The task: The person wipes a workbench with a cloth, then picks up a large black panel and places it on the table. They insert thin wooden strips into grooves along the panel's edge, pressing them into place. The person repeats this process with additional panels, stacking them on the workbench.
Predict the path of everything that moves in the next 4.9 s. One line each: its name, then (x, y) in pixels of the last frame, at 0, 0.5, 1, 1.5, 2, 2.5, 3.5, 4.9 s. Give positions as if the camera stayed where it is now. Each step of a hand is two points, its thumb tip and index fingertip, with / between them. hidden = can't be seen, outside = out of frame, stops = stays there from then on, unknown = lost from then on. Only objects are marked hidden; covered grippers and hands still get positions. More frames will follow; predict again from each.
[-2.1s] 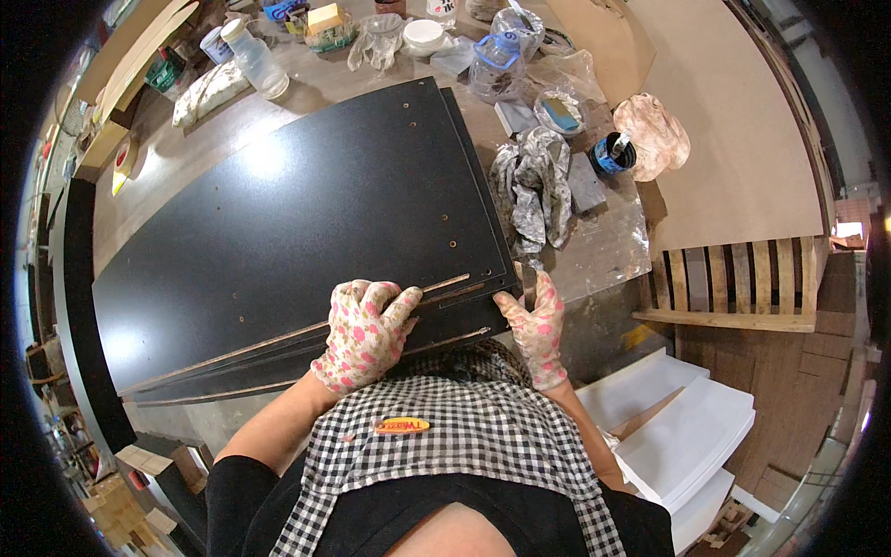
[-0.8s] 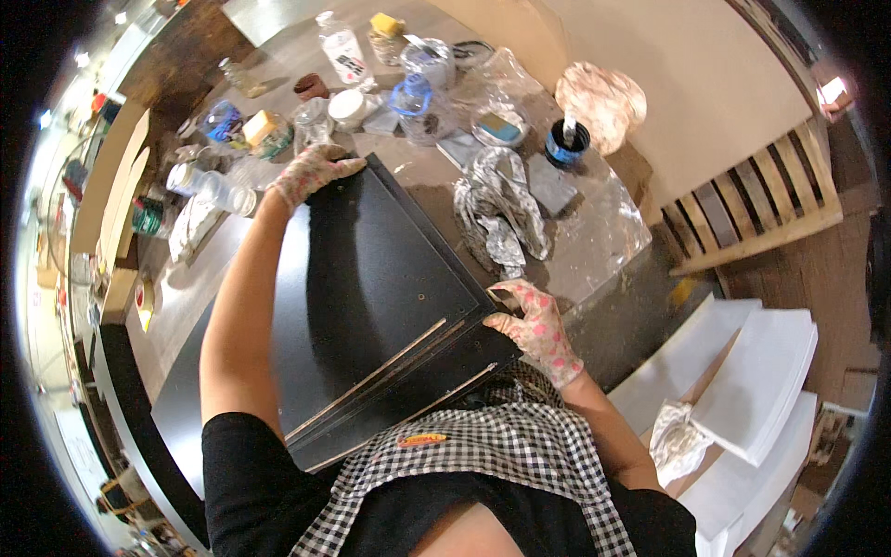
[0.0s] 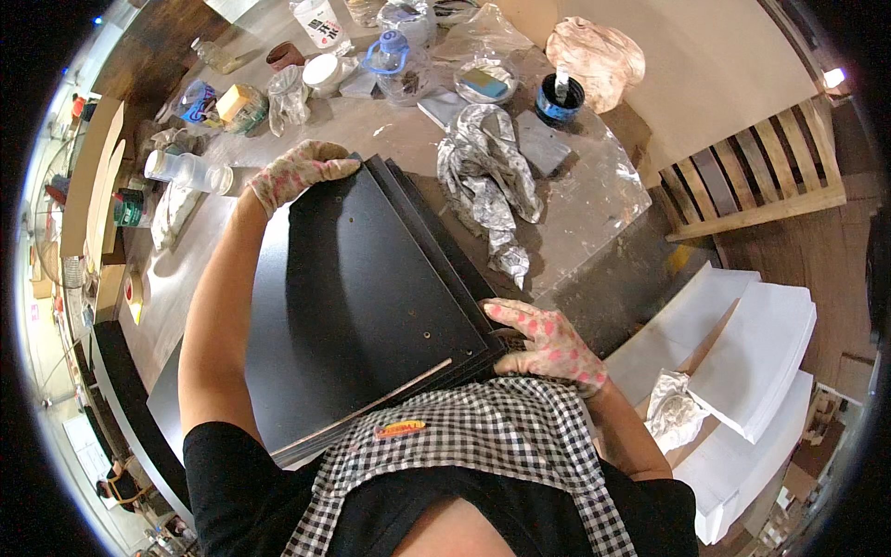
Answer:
stack of black grooved panels: (341, 306) (335, 303) (333, 300) (334, 297) (335, 298) (334, 295) (288, 343) (289, 357)
small metal scraper blade: hidden hidden (499, 332) (499, 324) (505, 332) (492, 332) (461, 333) (480, 336)
left hand: (356, 165)/(349, 167) (357, 157)/(342, 164) (354, 156)/(339, 147) (353, 153)/(347, 146) (349, 147)/(339, 156) (350, 142)/(338, 148) (434, 390)/(427, 377) (442, 375)/(427, 371)
right hand: (498, 370)/(488, 309) (489, 361)/(484, 300) (491, 356)/(492, 302) (484, 343)/(486, 295) (492, 352)/(492, 304) (482, 327)/(487, 296) (498, 328)/(462, 329) (507, 316)/(484, 323)

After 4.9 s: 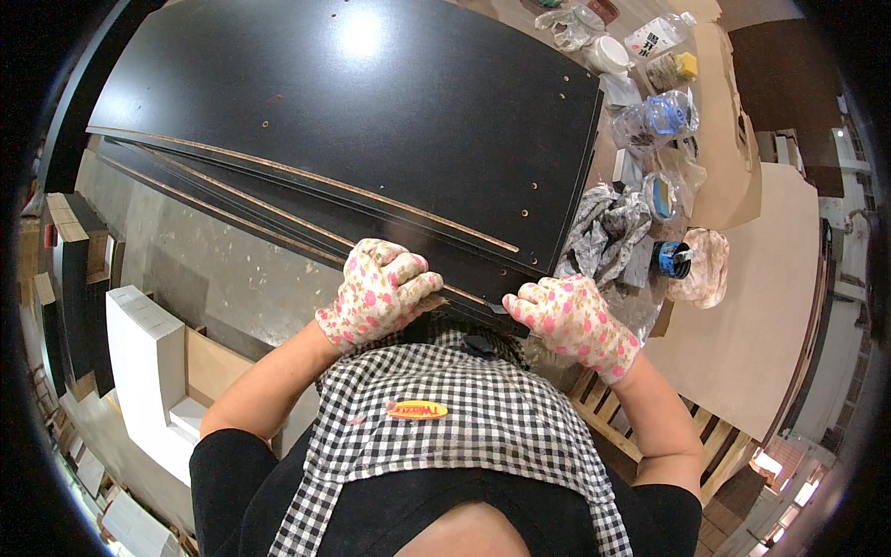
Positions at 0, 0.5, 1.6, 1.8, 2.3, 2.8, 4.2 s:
stack of black grooved panels: (348, 125) (346, 127) (346, 127) (344, 130) (340, 124) (343, 128) (395, 118)
small metal scraper blade: (497, 308) (492, 303) (489, 305) (487, 306) (495, 308) (493, 312) (492, 327)
left hand: (436, 299)/(438, 285) (434, 302)/(437, 288) (432, 305)/(437, 289) (434, 306)/(437, 290) (436, 305)/(436, 288) (433, 306)/(437, 288) (396, 308)/(430, 305)
right hand: (533, 319)/(514, 304) (524, 314)/(505, 297) (521, 316)/(502, 295) (521, 317)/(501, 296) (532, 318)/(506, 300) (533, 327)/(508, 308) (481, 357)/(506, 332)

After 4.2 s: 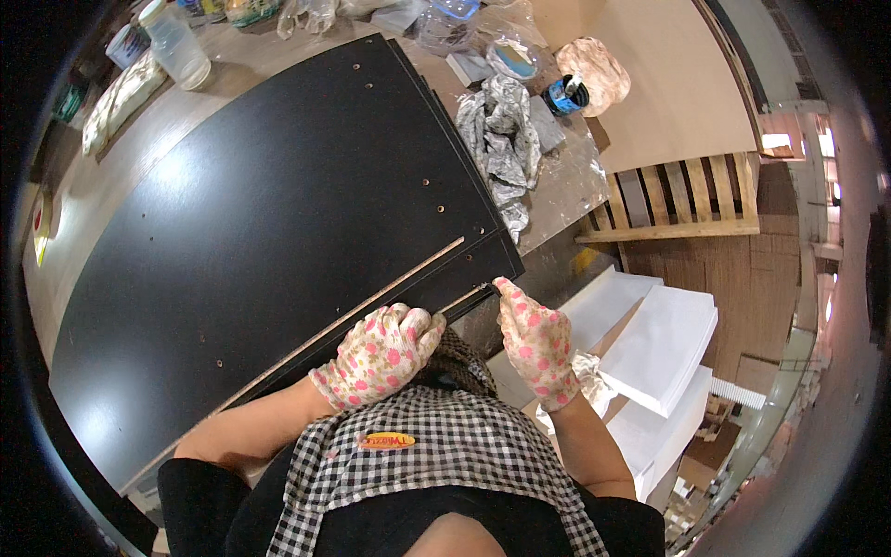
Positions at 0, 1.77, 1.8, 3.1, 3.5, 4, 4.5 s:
stack of black grooved panels: (278, 244) (285, 230) (285, 231) (253, 266) (253, 266) (251, 280) (256, 261)
small metal scraper blade: (489, 287) (480, 291) (479, 291) (535, 236) (518, 253) (513, 245) (516, 241)
left hand: (423, 346)/(439, 320) (420, 346)/(440, 328) (420, 345)/(439, 328) (448, 337)/(470, 300) (494, 328)/(514, 300) (434, 323)/(434, 310) (425, 307)/(424, 291)
right hand: (503, 312)/(501, 281) (482, 319)/(490, 286) (480, 320)/(487, 287) (545, 247)/(529, 227) (530, 257)/(512, 244) (523, 250)/(510, 238) (496, 265)/(493, 226)

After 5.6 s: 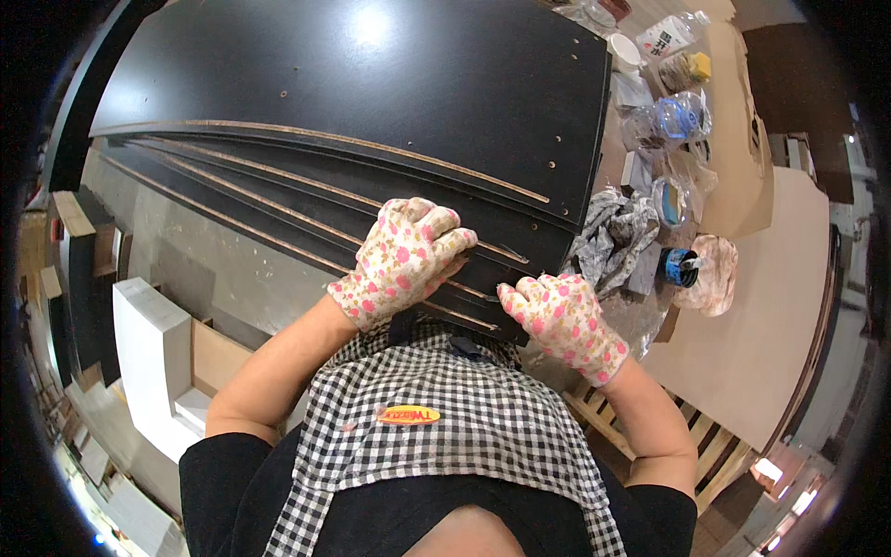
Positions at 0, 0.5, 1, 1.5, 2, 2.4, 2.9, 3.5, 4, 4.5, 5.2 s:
stack of black grooved panels: (359, 104) (357, 101) (359, 102) (356, 101) (358, 102) (356, 104) (356, 104) (357, 104) (363, 102) (391, 86) (412, 89)
small metal scraper blade: (493, 298) (503, 301) (495, 296) (502, 302) (490, 297) (496, 299) (499, 292) (503, 294) (519, 309) (497, 321) (467, 310)
left hand: (455, 263)/(471, 238) (457, 263)/(473, 239) (458, 261)/(471, 239) (460, 261)/(471, 242) (458, 262)/(471, 240) (459, 262)/(472, 241) (458, 260)/(470, 241) (458, 261)/(471, 239) (451, 264)/(467, 242) (417, 277)/(467, 255) (415, 286)/(464, 266)
right hand: (521, 313)/(507, 292) (541, 312)/(516, 296) (529, 307)/(504, 288) (541, 307)/(512, 296) (532, 303)/(498, 290) (534, 304)/(508, 292) (527, 304)/(509, 290) (532, 308)/(518, 295) (535, 319)/(528, 307) (498, 341)/(510, 322) (457, 333)/(481, 308)

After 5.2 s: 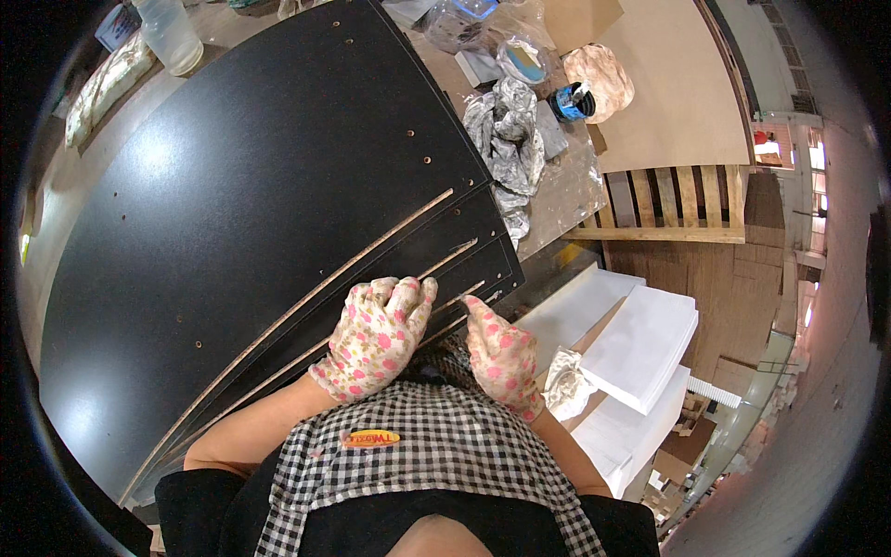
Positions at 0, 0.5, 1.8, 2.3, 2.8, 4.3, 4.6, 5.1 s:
stack of black grooved panels: (258, 216) (259, 217) (278, 242) (279, 234) (274, 235) (264, 295) (264, 288) (270, 283)
small metal scraper blade: (462, 304) (450, 306) (493, 292) (472, 320) (486, 296) (486, 286) (487, 284) hidden
left hand: (415, 326)/(431, 283) (416, 321)/(432, 278) (411, 315)/(421, 291) (419, 315)/(428, 294) (419, 314)/(429, 291) (424, 298)/(415, 284) (423, 286)/(413, 271) (424, 285)/(414, 270)
right hand: (472, 323)/(470, 294) (463, 326)/(462, 295) (499, 312)/(503, 284) (478, 332)/(484, 304) (489, 320)/(494, 293) (511, 266)/(491, 278) (511, 264)/(493, 274) (510, 262)/(488, 282)

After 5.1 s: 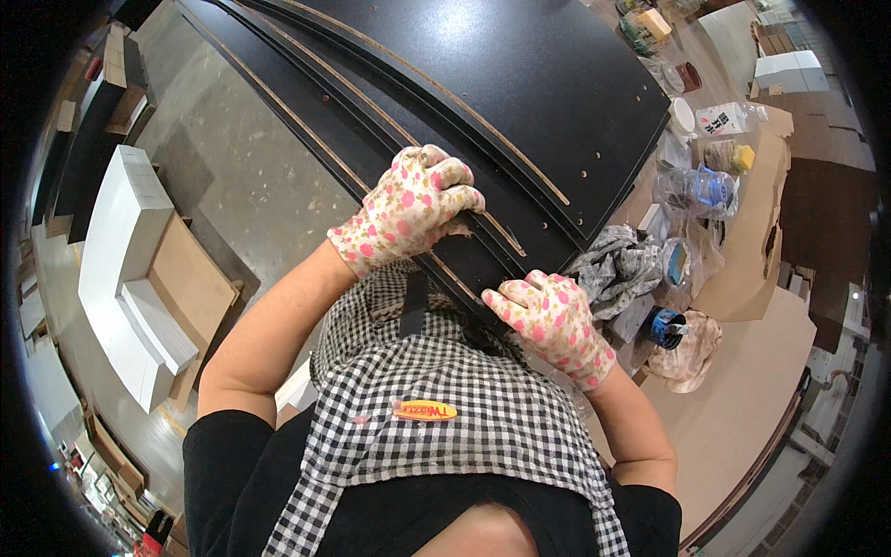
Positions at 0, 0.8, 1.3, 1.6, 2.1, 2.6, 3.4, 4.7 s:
stack of black grooved panels: (439, 67) (439, 69) (437, 70) (438, 70) (441, 64) (440, 61) (471, 58) (490, 87)
small metal scraper blade: hidden hidden hidden hidden hidden (496, 308) (401, 303) (499, 334)
left hand: (460, 232)/(479, 207) (458, 235)/(480, 207) (459, 236)/(482, 207) (458, 235)/(480, 206) (459, 234)/(482, 208) (457, 233)/(482, 207) (439, 221)/(475, 213) (409, 251)/(465, 213)
right hand: (514, 317)/(489, 296) (515, 324)/(490, 296) (516, 325)/(497, 302) (519, 324)/(495, 301) (518, 324)/(499, 302) (511, 325)/(504, 305) (399, 331)/(414, 306) (481, 319)/(509, 314)

